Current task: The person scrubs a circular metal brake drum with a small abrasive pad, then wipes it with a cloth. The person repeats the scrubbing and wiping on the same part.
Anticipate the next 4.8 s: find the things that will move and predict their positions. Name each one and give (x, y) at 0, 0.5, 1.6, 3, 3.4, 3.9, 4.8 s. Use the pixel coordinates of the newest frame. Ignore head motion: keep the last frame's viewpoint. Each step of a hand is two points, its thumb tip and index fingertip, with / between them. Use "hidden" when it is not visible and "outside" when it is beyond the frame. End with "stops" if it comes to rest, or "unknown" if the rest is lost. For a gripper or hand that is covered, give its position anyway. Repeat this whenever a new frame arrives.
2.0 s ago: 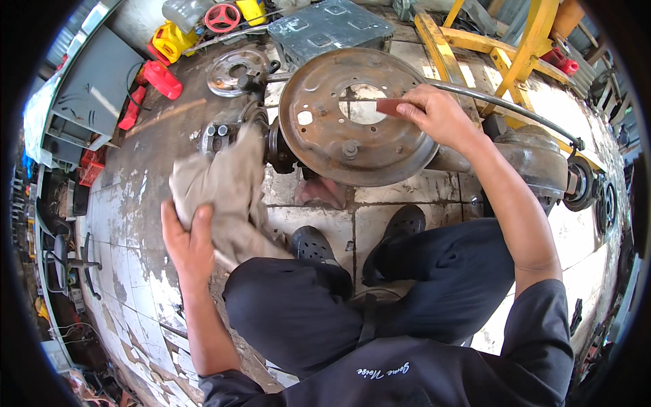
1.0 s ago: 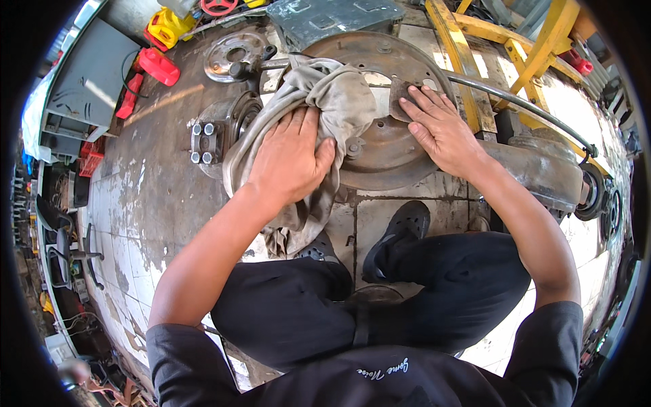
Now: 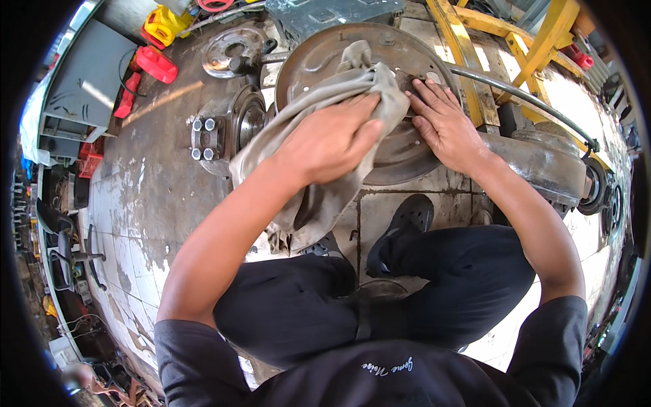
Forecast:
beige cloth rag: (317, 148) (321, 137) (304, 117) (316, 136) (268, 216) (276, 226) (276, 226)
small brown abrasive pad: (409, 92) (405, 94) hidden (399, 101) (393, 83) (381, 136) (380, 130)
left hand: (381, 127)/(373, 98) (319, 181)/(319, 134) (335, 90)/(320, 70) (320, 153)/(320, 128) (242, 220)/(238, 210) (294, 79)/(266, 54) (302, 92)/(271, 73)

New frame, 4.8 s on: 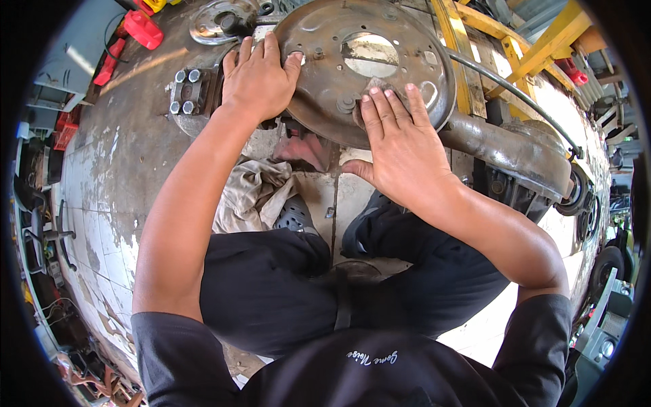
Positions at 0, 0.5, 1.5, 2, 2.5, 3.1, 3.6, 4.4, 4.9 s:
small brown abrasive pad: (374, 100) (373, 106) (361, 129) (360, 124) (414, 57) (364, 113) (366, 105) (364, 110) (365, 111)
right hand: (353, 169)/(370, 103) (354, 161)/(371, 98) (347, 175)/(371, 105) (349, 162)/(370, 98) (414, 104)/(412, 66) (355, 171)/(370, 106) (349, 170)/(369, 101) (350, 163)/(368, 95) (353, 181)/(370, 111)

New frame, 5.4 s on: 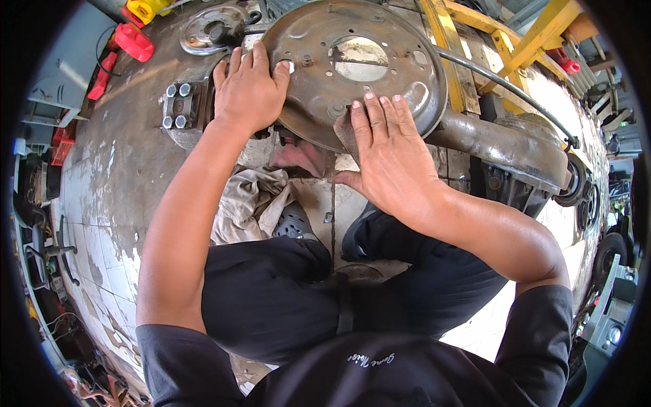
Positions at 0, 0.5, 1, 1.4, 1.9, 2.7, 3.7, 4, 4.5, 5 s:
small brown abrasive pad: (348, 130) (347, 131) (347, 139) (350, 129) (346, 140) (348, 135) (362, 102) (359, 93) (357, 88) (351, 82)
right hand: (345, 181)/(361, 112) (344, 180)/(360, 112) (345, 186)/(361, 118) (344, 181)/(362, 112) (341, 175)/(363, 107) (352, 160)/(362, 108) (364, 134)/(364, 94) (361, 139)/(354, 96) (362, 154)/(360, 99) (359, 152)/(357, 98)

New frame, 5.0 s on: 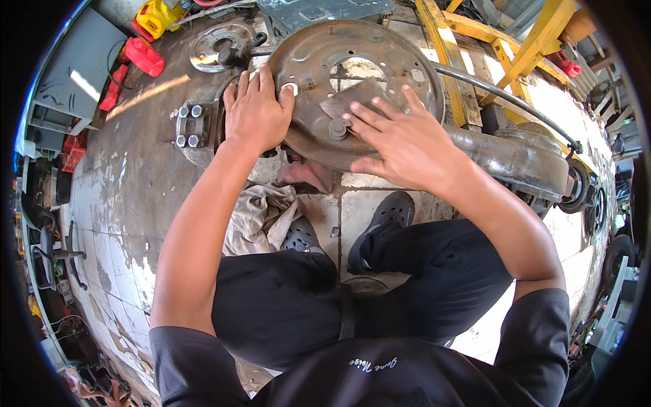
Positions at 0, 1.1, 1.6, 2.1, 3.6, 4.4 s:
small brown abrasive pad: (351, 103) (356, 106) (357, 106) (349, 101) (369, 105) (372, 94)
right hand: (360, 170)/(357, 118) (357, 174)/(356, 123) (359, 174)/(359, 122) (353, 171)/(353, 116) (367, 169)/(354, 125) (358, 148)/(362, 105)

